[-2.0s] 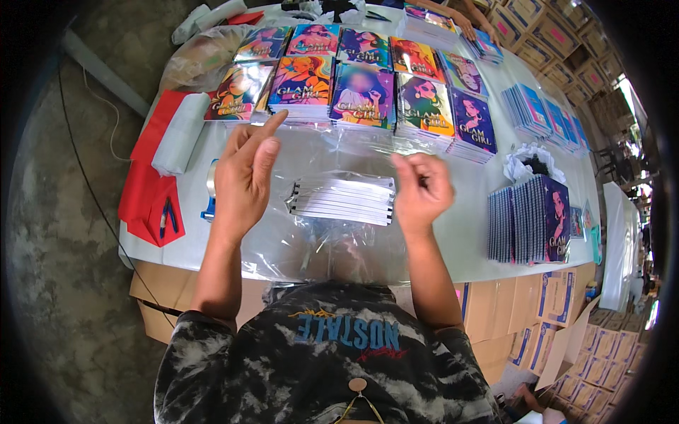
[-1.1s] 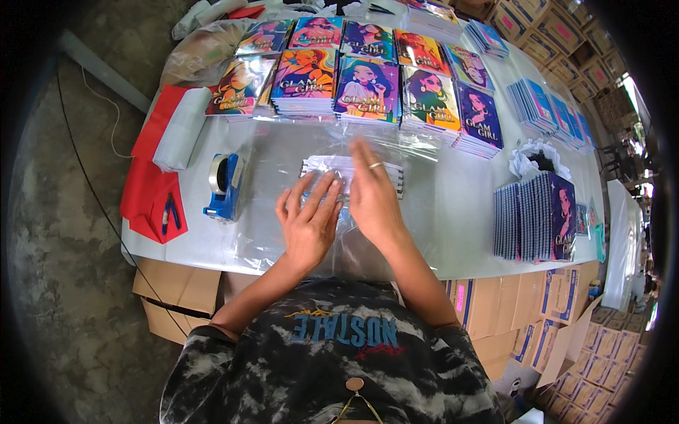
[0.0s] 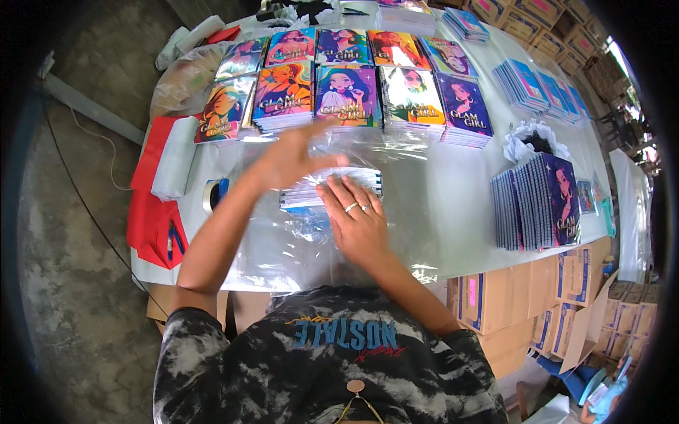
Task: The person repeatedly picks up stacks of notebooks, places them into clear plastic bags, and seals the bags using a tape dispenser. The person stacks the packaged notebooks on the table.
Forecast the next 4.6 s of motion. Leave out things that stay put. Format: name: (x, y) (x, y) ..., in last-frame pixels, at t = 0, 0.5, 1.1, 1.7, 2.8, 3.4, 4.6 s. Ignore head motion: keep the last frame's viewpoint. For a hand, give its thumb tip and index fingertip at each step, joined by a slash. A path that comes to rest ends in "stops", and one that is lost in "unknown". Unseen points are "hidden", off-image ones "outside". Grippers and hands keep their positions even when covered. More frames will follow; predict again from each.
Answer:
plastic-wrapped notebook bundle with purple cover: (331, 193) (332, 192) (335, 194) (333, 197) (315, 195) (315, 196) (318, 186)
left hand: (333, 144)/(329, 120) (312, 228)/(319, 208) (204, 249)/(210, 248) (337, 212)/(337, 235) (288, 173)/(268, 170) (278, 198)/(271, 168) (336, 201)/(330, 178)
right hand: (333, 212)/(323, 189) (341, 205)/(340, 207) (343, 205)/(349, 214) (343, 208)/(345, 212) (317, 157)/(331, 152) (356, 175)/(356, 167) (368, 178)/(387, 156)

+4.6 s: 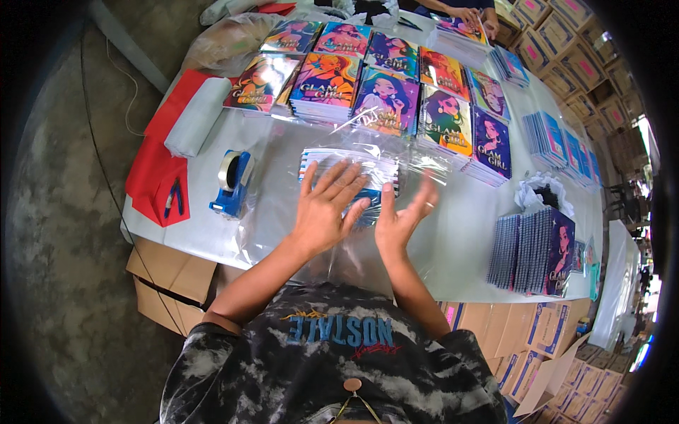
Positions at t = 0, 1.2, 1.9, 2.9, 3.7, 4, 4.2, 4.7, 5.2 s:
plastic-wrapped notebook bundle with purple cover: (348, 182) (345, 183) (347, 186) (318, 207) (567, 260) (559, 256) (558, 261) (569, 260) (569, 260)
dark purple Glam Girl notebook: (491, 143) (491, 143) (491, 143) (491, 143) (491, 143) (491, 143) (491, 143) (494, 142) (484, 219)
left hand: (361, 202)/(361, 178) (328, 224)/(336, 227) (206, 226)/(209, 232) (300, 233)/(291, 193) (551, 235)/(567, 214) (554, 201)/(550, 203) (548, 198)/(544, 207) (511, 168)/(508, 155) (455, 141)/(460, 132)
right hand: (398, 187)/(423, 172) (362, 196)/(357, 194) (365, 196)/(364, 205) (356, 221)/(357, 192) (548, 307)/(569, 306) (558, 306)/(560, 288) (553, 310)/(560, 291) (527, 315)/(526, 310) (500, 239)/(488, 225)

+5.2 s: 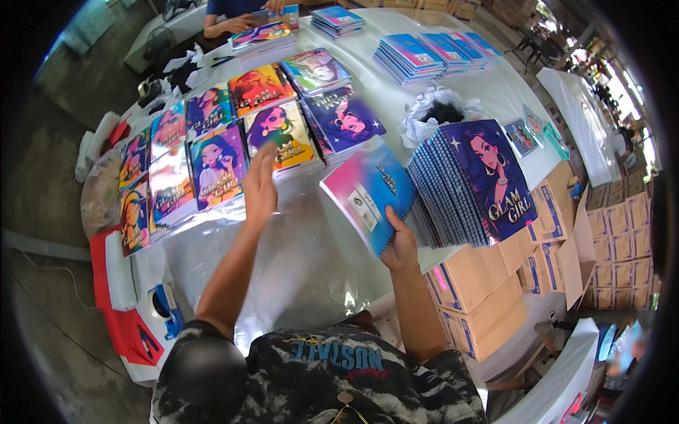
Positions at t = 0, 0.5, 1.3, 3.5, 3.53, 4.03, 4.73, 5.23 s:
dark purple Glam Girl notebook: (369, 196) (386, 246) hidden hidden hidden hidden hidden hidden
yellow and green Glam Girl notebook: (280, 137) (243, 116) (224, 273) hidden hidden hidden hidden hidden
purple, pink and yellow Glam Girl notebook: hidden hidden (114, 175) (127, 164) (129, 166) (164, 126) (133, 153) (130, 282)
teal Glam Girl notebook with blue-pink back: hidden hidden (183, 123) (194, 112) (194, 114) (219, 39) (259, 55) (208, 276)
left hand: (273, 164)/(278, 148) (221, 141)/(221, 138) (207, 256)/(193, 236) (137, 168)/(127, 160) (133, 169)/(122, 164) (159, 140)/(148, 149) (120, 180)/(117, 175) (145, 314)/(142, 307)
right hand: (390, 210)/(374, 201) (390, 279)/(388, 256) (240, 202)/(247, 185) (187, 120)/(198, 105) (184, 126)/(197, 109) (234, 65)/(230, 46) (282, 65)/(282, 62) (264, 248)/(262, 250)

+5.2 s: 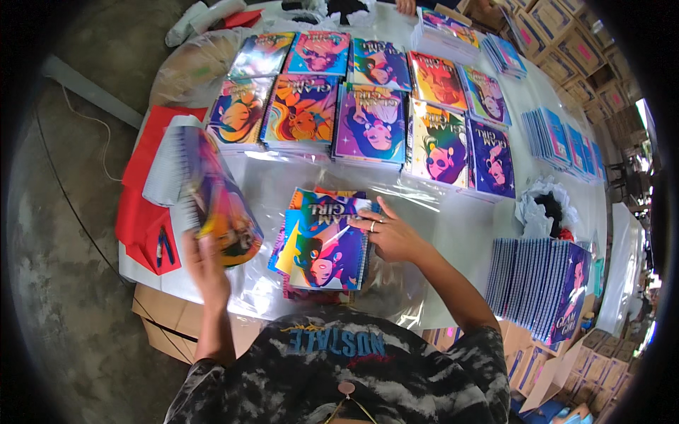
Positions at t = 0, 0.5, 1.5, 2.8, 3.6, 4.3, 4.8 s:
stack of assorted spiral notebooks: (324, 244) (323, 245) (332, 246) (337, 285) (345, 260) (333, 246) (333, 246)
clear plastic wrapping sheet: hidden hidden hidden (336, 267) (336, 267) (336, 267) (331, 282)
purple, pink and yellow Glam Girl notebook: (217, 199) (306, 254) hidden hidden hidden hidden hidden
left hand: (206, 239)/(203, 227) (267, 256)/(260, 246) (310, 256)/(293, 237) (319, 308)/(293, 248) (323, 290)/(318, 262) (264, 232)/(253, 228) (271, 229)/(257, 221)
right hand: (375, 236)/(370, 235) (371, 242)/(369, 242) (425, 203)/(427, 187) (347, 312)/(386, 256) (347, 291)/(369, 261) (411, 260)/(422, 259) (411, 258)/(412, 253)

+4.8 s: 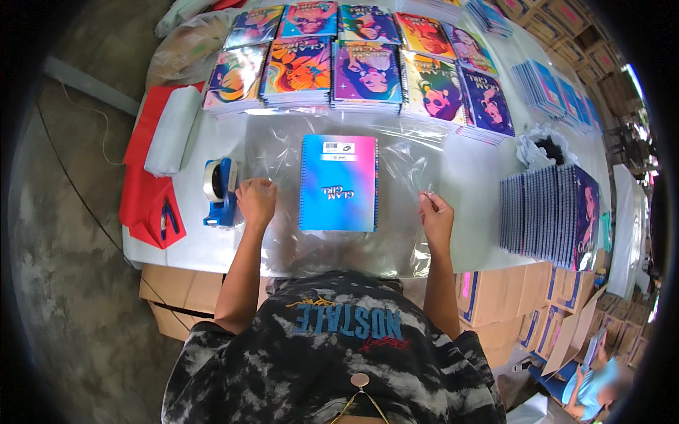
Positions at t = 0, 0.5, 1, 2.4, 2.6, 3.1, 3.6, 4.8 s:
stack of assorted spiral notebooks: (338, 182) (338, 182) (338, 182) (347, 194) stops
clear plastic wrapping sheet: (344, 193) (346, 195) (344, 211) (359, 182) (367, 183) (353, 174) (336, 193) (324, 216)
left hand: (278, 182)/(262, 178) (271, 211)/(263, 211) (264, 210)/(266, 217) (374, 127)/(372, 117) (321, 105)/(313, 86) (344, 198)/(340, 168) (360, 280)/(360, 245) (343, 195)/(329, 192)
right hand: (420, 196)/(420, 193) (420, 195)/(420, 198) (428, 210)/(426, 217) (343, 208)/(350, 209) (341, 207)/(349, 209) (338, 210)/(344, 213) (341, 212)/(349, 217) (348, 222)/(353, 156)

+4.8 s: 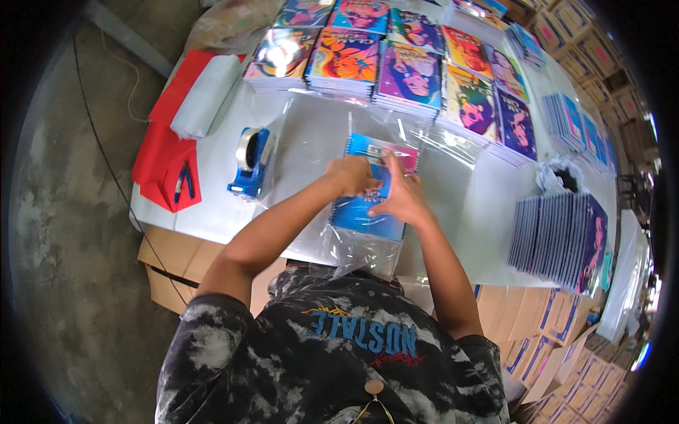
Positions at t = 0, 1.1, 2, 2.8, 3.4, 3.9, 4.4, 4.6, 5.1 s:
stack of assorted spiral notebooks: (375, 189) (378, 164) (379, 155) (376, 159) (373, 159) (374, 156) stops
clear plastic wrapping sheet: (373, 193) (378, 164) (378, 160) (377, 166) (370, 170) stops
left hand: (374, 186)/(359, 182) (335, 171)/(334, 152) (393, 206)/(364, 131) (373, 180)/(393, 165) (236, 165)/(222, 154) (233, 207)/(241, 211) (370, 174)/(373, 200) (371, 177)/(371, 203) (400, 227)/(401, 235)
right hand: (372, 214)/(388, 151) (418, 158)/(428, 144) (367, 185)/(381, 154) (394, 179)/(405, 158) (390, 170)/(386, 168) (391, 166)/(391, 171) (387, 167)/(385, 164) (388, 168)/(377, 147) (341, 163)/(343, 109)

